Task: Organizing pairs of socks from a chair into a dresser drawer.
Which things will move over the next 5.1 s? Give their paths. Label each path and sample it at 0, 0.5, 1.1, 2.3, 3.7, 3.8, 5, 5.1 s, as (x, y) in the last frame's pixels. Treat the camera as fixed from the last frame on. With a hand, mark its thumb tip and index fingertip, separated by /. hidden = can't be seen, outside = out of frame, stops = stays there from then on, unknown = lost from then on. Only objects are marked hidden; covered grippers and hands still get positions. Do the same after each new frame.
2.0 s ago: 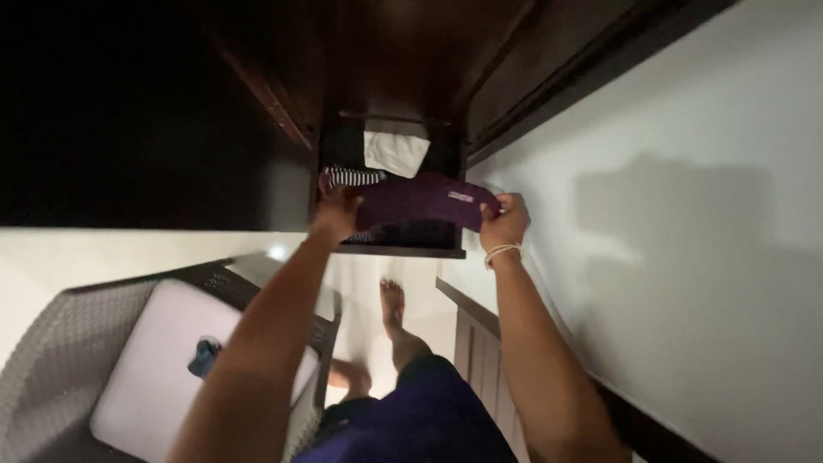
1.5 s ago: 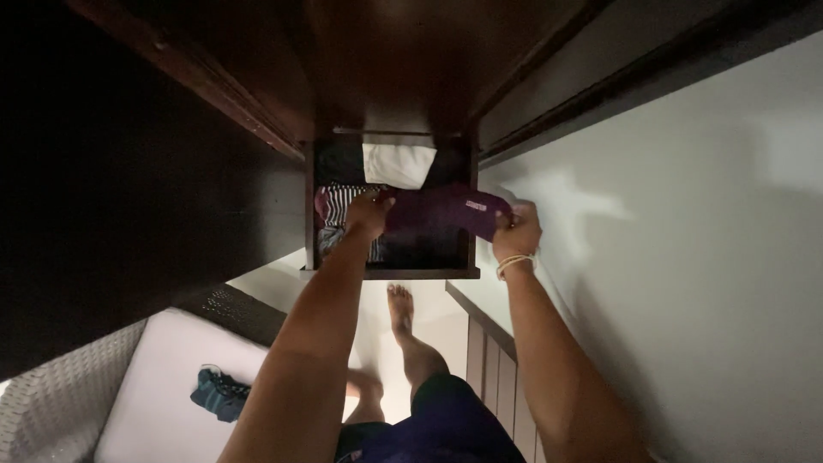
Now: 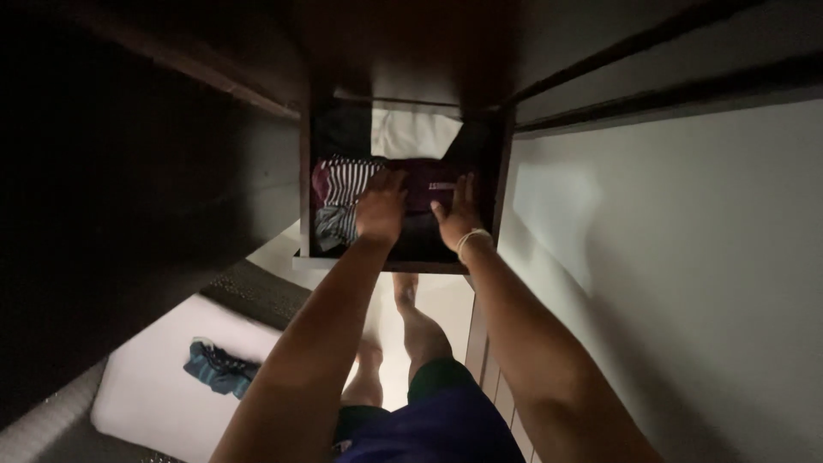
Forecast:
teal and navy striped socks: (220, 369) (220, 369) (220, 369) (218, 382) (172, 425) (189, 407) (214, 382) (218, 381)
left hand: (403, 194)/(400, 172) (377, 297)/(378, 276) outside (271, 387)/(248, 381) (211, 413)/(193, 414) (233, 398)/(210, 396) (255, 387)/(248, 376) (257, 385)/(254, 378)
right hand: (432, 201)/(462, 171) (405, 274)/(424, 236) (283, 427)/(257, 395) (246, 426)/(232, 395) (253, 402)/(250, 381) (252, 405)/(250, 383) (258, 401)/(261, 381) (259, 402)/(260, 382)

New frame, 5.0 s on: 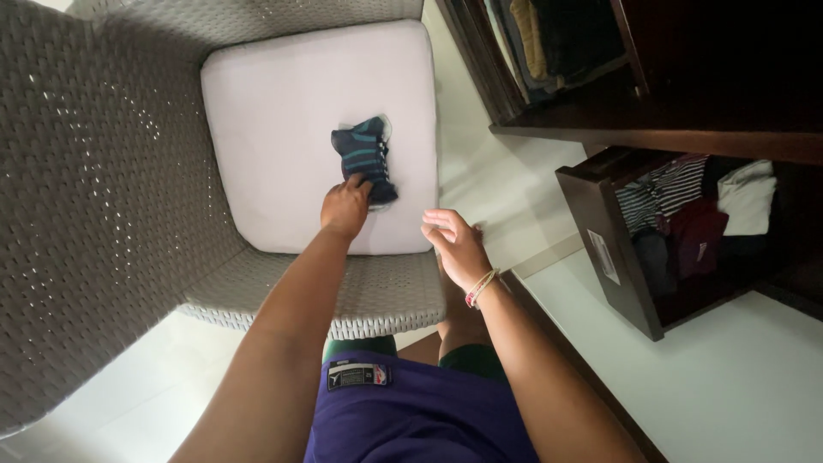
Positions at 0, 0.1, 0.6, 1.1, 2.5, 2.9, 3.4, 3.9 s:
teal and navy striped socks: (363, 159) (363, 162) (363, 159) (357, 163) outside (658, 421) (756, 412) (698, 455)
left hand: (364, 197)/(369, 184) (366, 197)/(367, 190) (371, 202)/(369, 188) (360, 179)/(348, 172) outside outside/(645, 436) (530, 403)/(586, 368) outside/(683, 450)
right hand: (425, 229)/(428, 214) (426, 229)/(428, 214) (426, 228)/(428, 215) (427, 230)/(429, 214) outside outside/(685, 440) outside/(753, 457) outside

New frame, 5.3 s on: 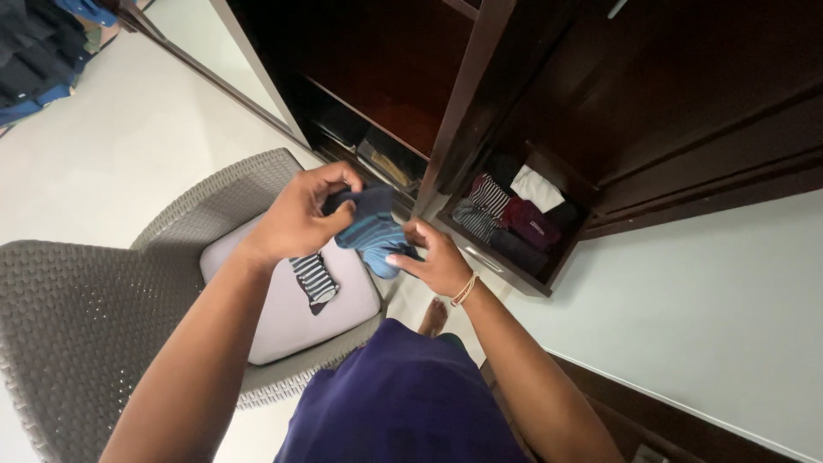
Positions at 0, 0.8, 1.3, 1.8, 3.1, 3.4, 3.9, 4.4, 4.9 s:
teal and navy striped socks: (373, 229) (383, 221) (407, 200) (379, 228) (383, 230) (375, 230) (367, 217) (437, 232) (494, 238)
left hand: (351, 211)/(356, 199) (364, 204)/(363, 201) (361, 192)/(373, 189) (384, 214)/(392, 195) (386, 229)/(382, 214) (375, 223)/(376, 208) (320, 187)/(315, 179) (387, 198)/(376, 178) (446, 207)/(441, 195)
right hand: (389, 263)/(395, 232) (397, 233)/(414, 234) (430, 207)/(440, 213) (381, 236)/(392, 226) (390, 253)/(395, 236) (382, 261)/(385, 247) (434, 255)/(430, 251) (495, 254)/(507, 240) (540, 259)/(548, 259)

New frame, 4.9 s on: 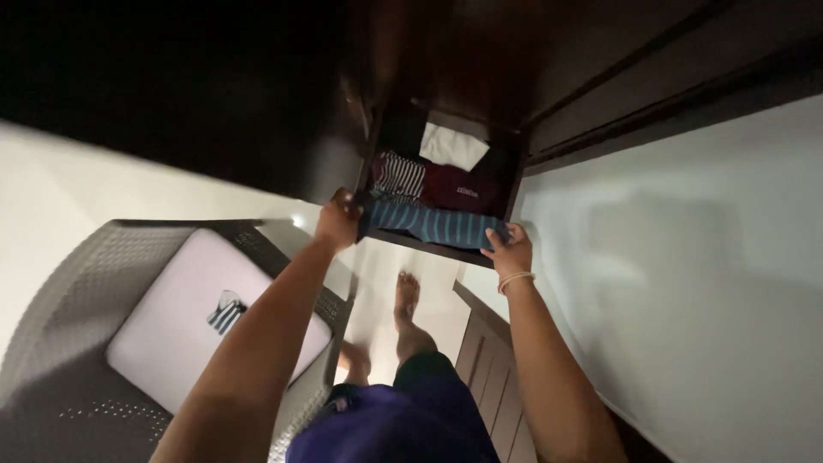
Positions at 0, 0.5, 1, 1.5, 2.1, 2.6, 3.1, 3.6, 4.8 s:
teal and navy striped socks: (430, 224) (421, 220) (396, 209) (405, 218) (405, 213) (387, 192) stops
left hand: (359, 209)/(349, 194) (367, 211)/(366, 205) (364, 206)/(361, 183) (374, 210)/(375, 197) (406, 228)/(392, 195) (353, 288)/(361, 272) (263, 368)/(263, 360) (264, 340)/(251, 327) (257, 325)/(250, 312)
right hand: (489, 231)/(499, 225) (453, 219)/(466, 210) (413, 208)/(421, 205) (420, 225)/(428, 222) (423, 230)/(416, 209) (377, 260)/(377, 245) (286, 333)/(278, 321) (245, 332)/(242, 318) (249, 333)/(249, 320)

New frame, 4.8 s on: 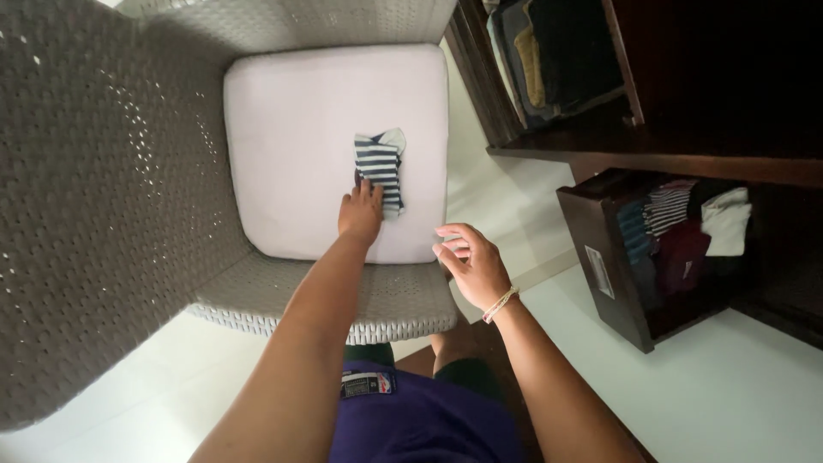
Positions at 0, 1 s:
navy and white striped socks: (379, 171) (400, 196)
left hand: (374, 206)/(377, 187) (400, 213)/(396, 197)

